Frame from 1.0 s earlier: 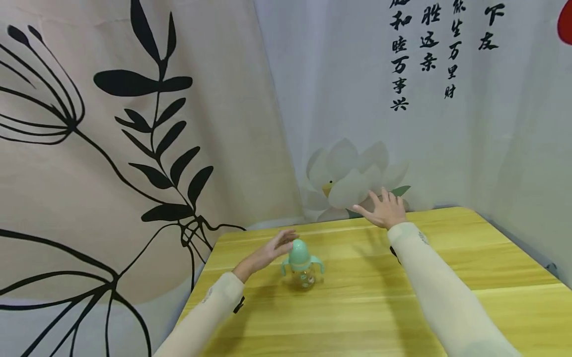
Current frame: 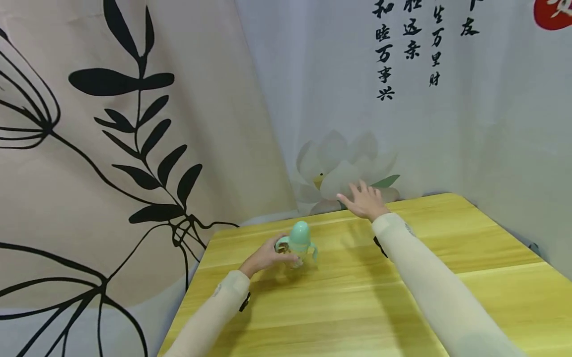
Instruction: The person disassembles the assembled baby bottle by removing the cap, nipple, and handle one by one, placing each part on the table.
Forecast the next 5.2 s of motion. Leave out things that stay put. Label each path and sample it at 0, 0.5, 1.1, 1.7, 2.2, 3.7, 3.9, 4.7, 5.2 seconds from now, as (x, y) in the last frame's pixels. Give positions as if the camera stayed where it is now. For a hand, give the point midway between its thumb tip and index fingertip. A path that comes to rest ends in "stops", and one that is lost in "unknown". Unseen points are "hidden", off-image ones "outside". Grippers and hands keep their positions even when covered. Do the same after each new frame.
clear baby bottle body: (295, 255) (295, 214) (308, 215) (314, 219) (312, 220) (291, 215) (298, 214) (308, 217) (305, 215)
mint green dome cap: (300, 233) (308, 191) (322, 190) (326, 190) (328, 181) (403, 223) (403, 223) (403, 223) hidden
nipple with yellow collar and straw: hidden hidden (318, 201) (322, 201) (319, 197) (301, 196) (310, 197) (323, 203) (324, 200)
mint green handle ring: (298, 247) (301, 204) (315, 205) (319, 206) (316, 205) (297, 204) (305, 204) (316, 207) (316, 205)
left hand: (291, 244) (296, 208) (304, 209) (310, 221) (307, 218) (287, 215) (292, 218) (304, 216) (306, 217)
right hand: (337, 187) (309, 182) (312, 189) (316, 190) (324, 175) (377, 205) (334, 189) (316, 198) (318, 196)

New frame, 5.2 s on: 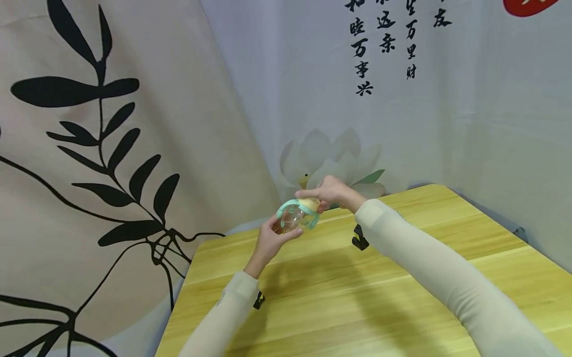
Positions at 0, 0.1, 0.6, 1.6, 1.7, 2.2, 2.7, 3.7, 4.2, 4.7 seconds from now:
nipple with yellow collar and straw: (309, 203) (309, 204) (302, 201) (316, 209) (317, 209) (313, 212) (314, 210) (309, 202) (306, 200) (298, 191)
mint green handle ring: (301, 208) (301, 209) (296, 210) (308, 215) (309, 215) (305, 218) (306, 217) (303, 210) (300, 205) (293, 200)
right hand: (302, 199) (303, 199) (296, 206) (308, 198) (308, 200) (307, 213) (309, 198) (301, 198) (302, 191) (297, 190)

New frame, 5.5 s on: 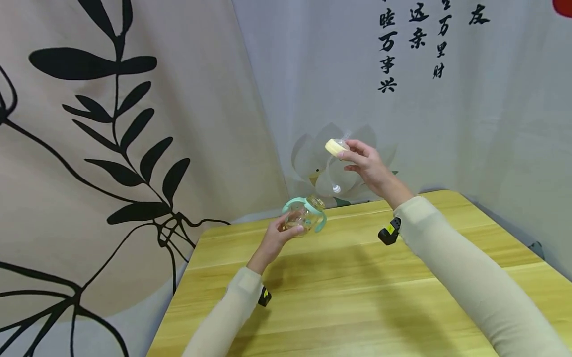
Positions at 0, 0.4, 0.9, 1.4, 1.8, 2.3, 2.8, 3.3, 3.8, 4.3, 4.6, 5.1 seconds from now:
clear baby bottle body: (304, 215) (302, 214) (306, 211) (304, 213) (301, 214) (302, 213) (304, 198) (303, 191) (300, 190) (301, 192) (297, 198) (292, 196)
nipple with yellow collar and straw: (336, 148) (356, 186) (365, 212) stops
mint green handle ring: (309, 207) (307, 205) (311, 203) (309, 205) (306, 205) (307, 204) (307, 188) (306, 180) (305, 171) (313, 154) (321, 146) (328, 202)
left hand: (297, 218) (296, 217) (300, 217) (297, 218) (296, 219) (296, 218) (297, 204) (296, 197) (293, 193) (294, 200) (290, 204) (286, 204)
right hand: (333, 153) (351, 186) (359, 211) (362, 208) (362, 212) (366, 204) (325, 189) (315, 192) (314, 186) (316, 178) (328, 168) (337, 214)

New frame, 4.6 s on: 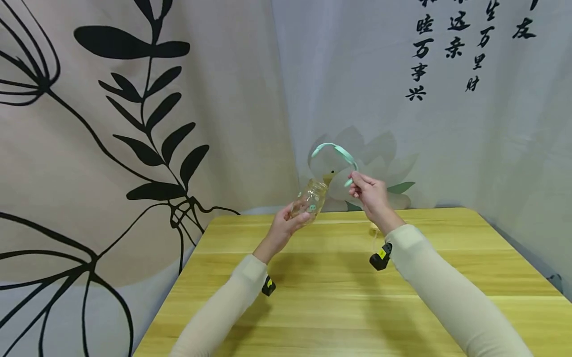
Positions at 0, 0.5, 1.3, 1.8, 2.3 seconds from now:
clear baby bottle body: (309, 200) (305, 198) (300, 203) (297, 199) (282, 203)
mint green handle ring: (341, 152) (340, 208) (341, 229) stops
left hand: (302, 206) (297, 205) (291, 209) (288, 206) (280, 208)
right hand: (345, 175) (348, 222) (354, 240) (350, 236) (346, 223)

